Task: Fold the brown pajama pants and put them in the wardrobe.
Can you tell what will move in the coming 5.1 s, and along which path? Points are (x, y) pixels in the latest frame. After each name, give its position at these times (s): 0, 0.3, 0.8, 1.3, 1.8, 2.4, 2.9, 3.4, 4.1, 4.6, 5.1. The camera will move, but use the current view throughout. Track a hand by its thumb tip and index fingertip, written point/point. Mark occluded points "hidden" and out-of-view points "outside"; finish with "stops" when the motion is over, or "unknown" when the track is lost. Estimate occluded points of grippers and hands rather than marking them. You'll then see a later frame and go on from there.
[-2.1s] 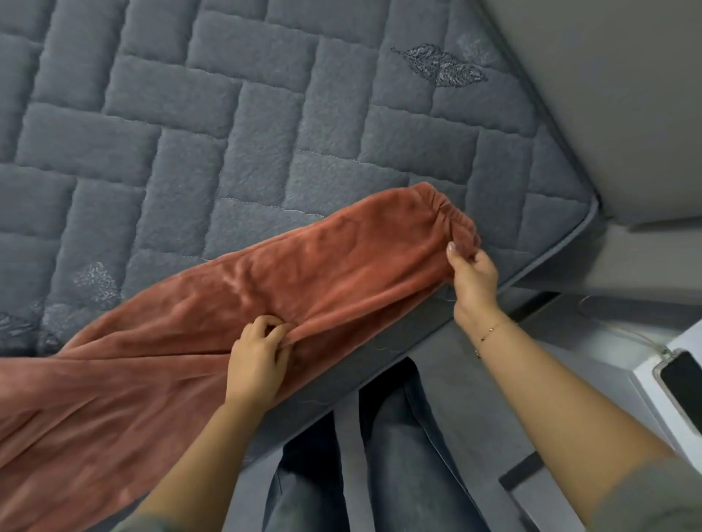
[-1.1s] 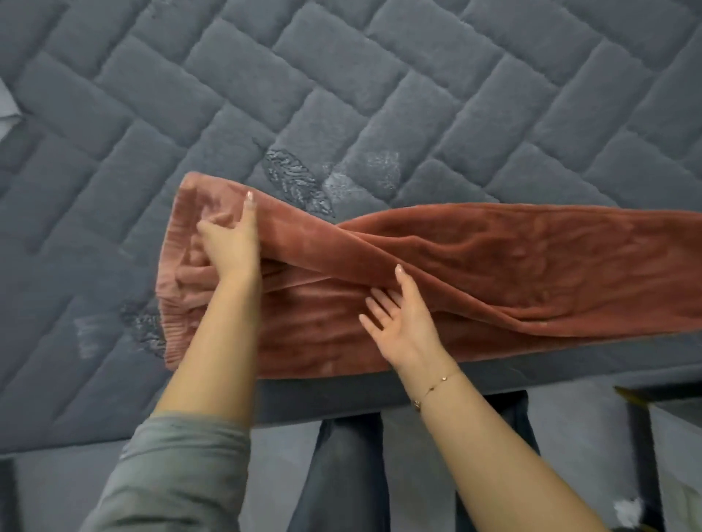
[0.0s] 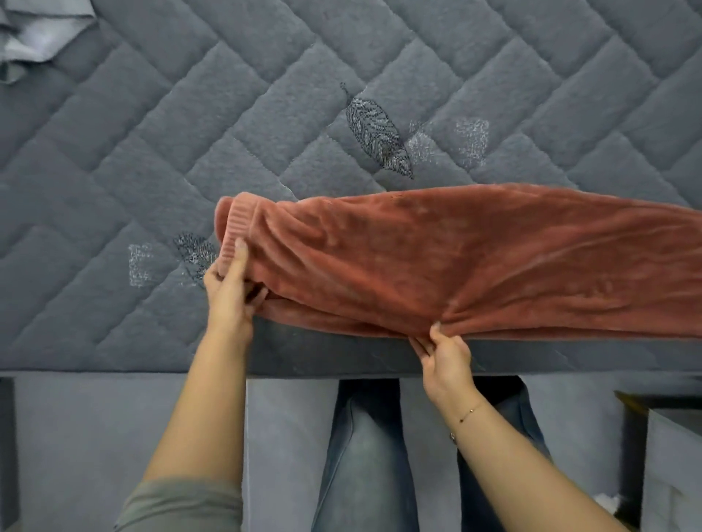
brown fleece pajama pants: (472, 263) (473, 266) (510, 264) (544, 263) (534, 251) (534, 247) (475, 283) (484, 285) (526, 281) (701, 278) outside
left hand: (246, 242)/(244, 248) (231, 284)/(229, 270) (349, 255)/(336, 222) (500, 236)/(495, 223) (499, 163)/(461, 171) (458, 187)/(465, 174) (300, 296)/(262, 339) (332, 219)/(309, 191) (486, 264)/(504, 253) (683, 267)/(678, 216) outside/(670, 220)
right hand: (428, 324)/(430, 320) (427, 329)/(431, 323) (482, 331)/(493, 324) (531, 293)/(536, 252) (530, 297)/(521, 265) (545, 206)/(560, 160) (465, 239)/(454, 233) (478, 212)/(449, 252) (522, 248)/(538, 225) outside outside

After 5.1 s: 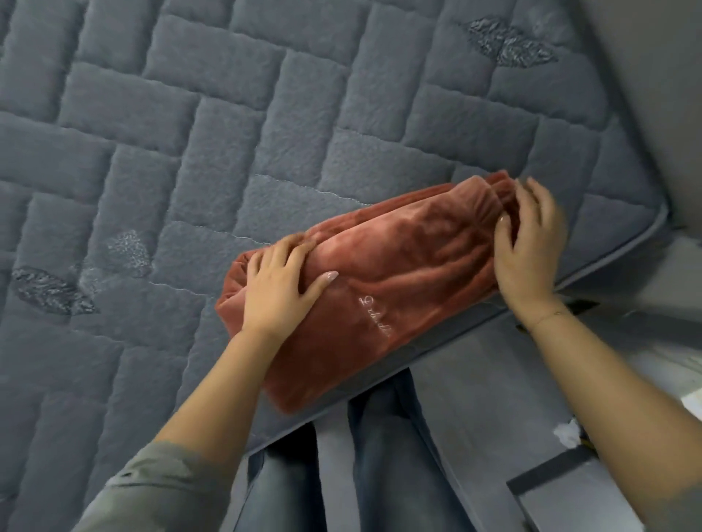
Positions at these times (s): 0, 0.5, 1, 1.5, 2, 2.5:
brown fleece pajama pants: (378, 280) (373, 286) (353, 279) (345, 289) (394, 305) (464, 241)
left hand: (336, 270)/(315, 242) (269, 292)/(257, 287) (231, 256)/(227, 260) (226, 282)/(205, 283) (308, 212)/(323, 208) (492, 244)/(517, 202)
right hand: (505, 215)/(518, 187) (303, 375)/(349, 360) (260, 349)/(269, 344) (237, 382)/(246, 372) (420, 368)/(414, 364) (541, 250)/(567, 247)

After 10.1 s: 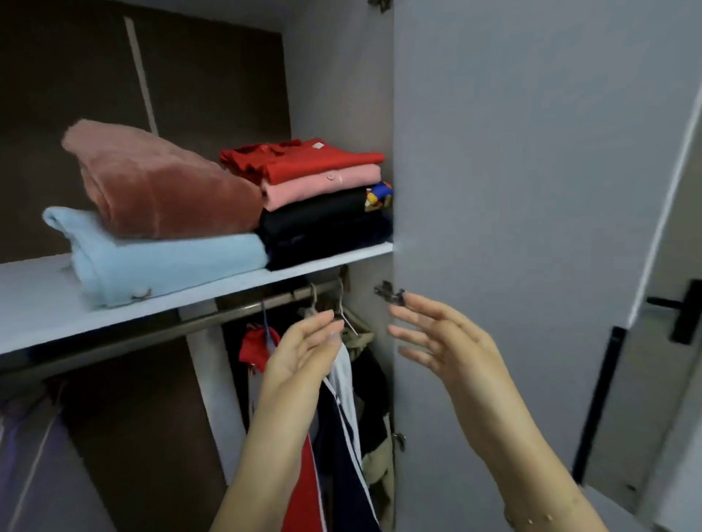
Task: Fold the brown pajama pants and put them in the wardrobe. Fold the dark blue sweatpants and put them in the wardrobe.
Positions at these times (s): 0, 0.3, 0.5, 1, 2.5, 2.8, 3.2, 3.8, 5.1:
left hand: (349, 339)/(348, 312) outside outside unknown
right hand: (421, 319)/(405, 302) outside unknown

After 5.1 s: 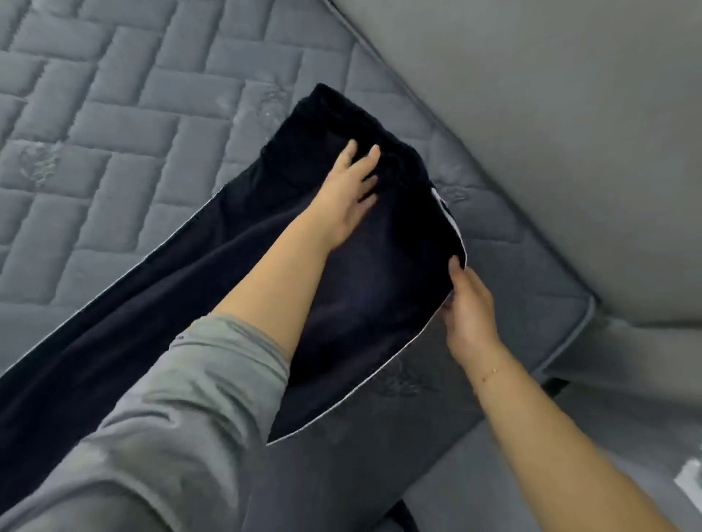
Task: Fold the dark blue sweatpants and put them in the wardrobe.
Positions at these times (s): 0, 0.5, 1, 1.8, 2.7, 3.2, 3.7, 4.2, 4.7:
dark blue sweatpants with white stripes: (219, 274) (249, 298) (192, 342) (152, 376) (135, 457) (124, 422) (155, 336) (124, 459) (209, 465)
left hand: (372, 153)/(345, 145) (232, 392)/(233, 375) outside outside outside outside outside outside outside
right hand: (443, 260)/(430, 254) (351, 392)/(353, 382) (184, 528)/outside outside outside (69, 531)/outside (57, 342)/(46, 330) (91, 487)/(68, 487) (201, 531)/(223, 523)

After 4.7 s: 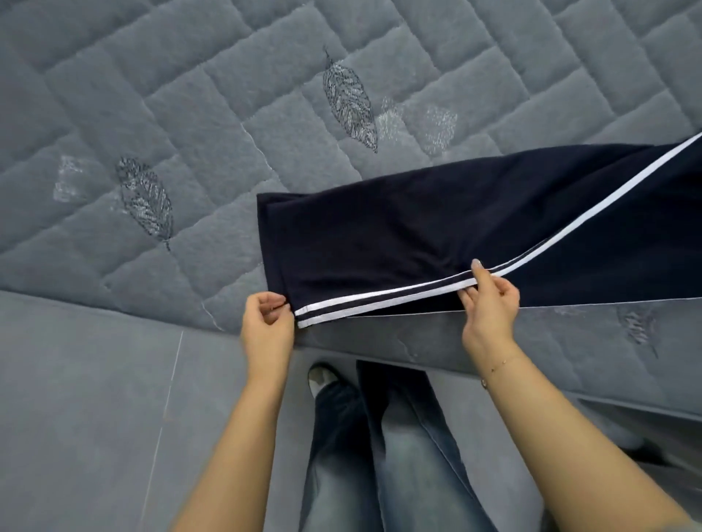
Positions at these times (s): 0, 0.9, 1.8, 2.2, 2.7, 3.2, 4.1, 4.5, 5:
dark blue sweatpants with white stripes: (537, 225) (553, 231) (669, 241) outside (686, 222) (644, 217) (649, 241) (668, 232) (648, 228)
left hand: (287, 311)/(283, 299) (341, 294)/(315, 265) outside outside outside (660, 290)/(662, 283) (693, 198)/(644, 186) (701, 173)/outside (692, 135)/(696, 119)
right hand: (471, 263)/(486, 274) (505, 300)/(508, 297) outside outside outside outside outside outside outside

